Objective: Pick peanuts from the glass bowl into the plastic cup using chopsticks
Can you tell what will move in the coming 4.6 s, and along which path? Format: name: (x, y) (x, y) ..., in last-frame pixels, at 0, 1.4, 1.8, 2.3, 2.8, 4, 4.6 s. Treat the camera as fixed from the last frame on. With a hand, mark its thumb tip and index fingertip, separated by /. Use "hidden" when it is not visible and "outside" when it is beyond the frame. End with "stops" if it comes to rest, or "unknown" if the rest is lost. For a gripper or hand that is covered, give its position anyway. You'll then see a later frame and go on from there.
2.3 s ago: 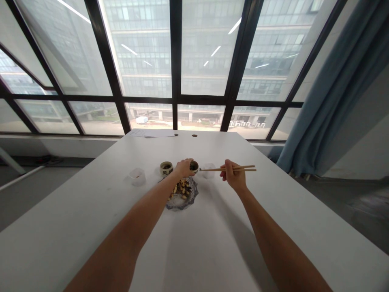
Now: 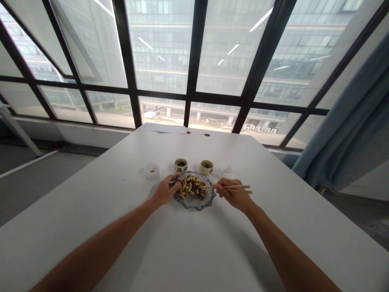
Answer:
pair of wooden chopsticks: (226, 187) (230, 182) (232, 181) (236, 180) (249, 176) (247, 174) (233, 182)
left hand: (180, 183)/(180, 175) (178, 179)/(179, 172) (161, 171)/(155, 157) (160, 172)/(155, 157) (199, 167)/(196, 154) (203, 167)/(202, 156) (174, 183)/(175, 177)
right hand: (214, 184)/(217, 193) (221, 177)/(221, 185) (226, 174)/(224, 182) (230, 172)/(226, 179) (239, 167)/(237, 175) (244, 164)/(239, 174) (227, 171)/(225, 184)

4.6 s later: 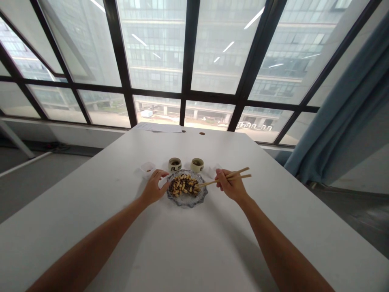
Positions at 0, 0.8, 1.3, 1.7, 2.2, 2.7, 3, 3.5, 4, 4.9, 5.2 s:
pair of wooden chopsticks: (224, 179) (209, 187) (208, 186) (211, 188) (206, 192) (214, 181) (218, 179) (215, 193) (223, 180) (200, 165) (206, 162)
left hand: (168, 182)/(169, 176) (169, 181)/(170, 176) (169, 181)/(170, 177) (169, 181)/(170, 177) (169, 181)/(170, 177) (169, 181)/(170, 176) (162, 174)/(162, 168) (154, 173)/(147, 159) (153, 172)/(145, 160) (180, 168)/(176, 153) (180, 167)/(174, 154)
right hand: (218, 169)/(216, 181) (198, 182)/(201, 193) (201, 180)/(202, 189) (201, 182)/(205, 192) (194, 188)/(197, 194) (210, 173)/(208, 181) (216, 170)/(212, 178) (205, 188)/(203, 190) (220, 171)/(215, 178) (193, 158)/(193, 166) (204, 155)/(200, 163)

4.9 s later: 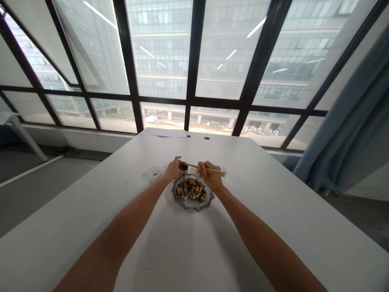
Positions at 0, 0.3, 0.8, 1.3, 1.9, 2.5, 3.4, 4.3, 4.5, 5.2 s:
pair of wooden chopsticks: (205, 169) (212, 167) (214, 186) (229, 186) (234, 189) (251, 180) (223, 186) (230, 183) stops
left hand: (186, 172)/(182, 157) (185, 171)/(180, 158) (173, 170)/(173, 164) (161, 176)/(154, 165) (159, 177)/(151, 166) (158, 177)/(150, 166) (159, 177)/(151, 166) (159, 177)/(152, 166) (159, 177)/(152, 166) (160, 179)/(155, 166)
right hand: (199, 162)/(199, 170) (209, 160)/(206, 168) (206, 180)/(209, 190) (232, 175)/(227, 184) (232, 179)/(227, 186) (249, 172)/(243, 177) (221, 176)/(216, 188) (233, 171)/(225, 181) (233, 173)/(225, 181) (232, 174)/(224, 182)

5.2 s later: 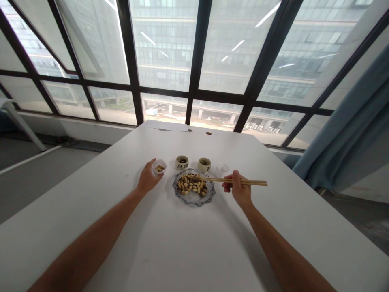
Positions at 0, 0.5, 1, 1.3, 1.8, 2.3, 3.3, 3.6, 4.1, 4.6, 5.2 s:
pair of wooden chopsticks: (232, 181) (235, 179) (223, 168) (210, 161) (212, 180) (228, 180) (228, 187) (226, 189) (232, 183) (188, 168) (207, 179)
left hand: (161, 172)/(156, 159) (180, 163)/(175, 152) (186, 167)/(184, 156) (187, 167)/(186, 158) (178, 161)/(176, 152) (160, 166)/(152, 157) (160, 174)/(155, 162) (161, 174)/(157, 162) (163, 174)/(156, 161) stops
right hand: (236, 171)/(226, 178) (238, 169)/(227, 177) (225, 159)/(215, 166) (206, 154)/(201, 161) (203, 177)/(207, 185) (232, 172)/(221, 179) (234, 179)/(224, 183) (228, 182)/(220, 185) (243, 176)/(230, 180) (184, 161)/(182, 168) (200, 173)/(200, 183)

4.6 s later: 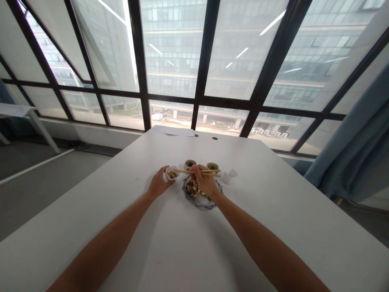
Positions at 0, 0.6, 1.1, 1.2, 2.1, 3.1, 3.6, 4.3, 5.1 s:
pair of wooden chopsticks: (198, 172) (216, 183) (216, 183) (214, 182) (212, 176) (222, 176) (222, 177) (219, 175) (216, 175)
right hand: (194, 165)/(191, 172) (209, 177)/(209, 187) (210, 177)/(210, 186) (206, 176)/(209, 186) (207, 167)/(208, 177) (224, 164)/(219, 175) (222, 166)/(218, 177) (216, 164)/(215, 176) (212, 164)/(212, 176)

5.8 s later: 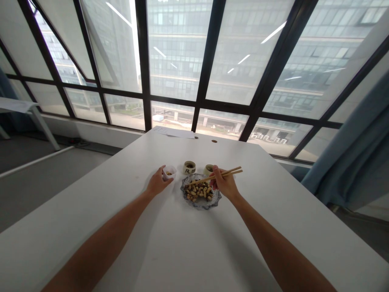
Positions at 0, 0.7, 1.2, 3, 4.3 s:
pair of wooden chopsticks: (216, 176) (217, 179) (228, 182) (223, 183) (224, 185)
small clear plastic cup: (169, 172) (169, 171) (162, 170) stops
left hand: (171, 178)/(165, 166) (171, 178)/(165, 165) (167, 174)/(157, 160) (191, 171)/(186, 162) (189, 168)/(185, 161)
right hand: (213, 165)/(210, 177) (215, 170)/(212, 179) (229, 174)/(221, 181) (215, 174)/(215, 185) (218, 172)/(218, 188)

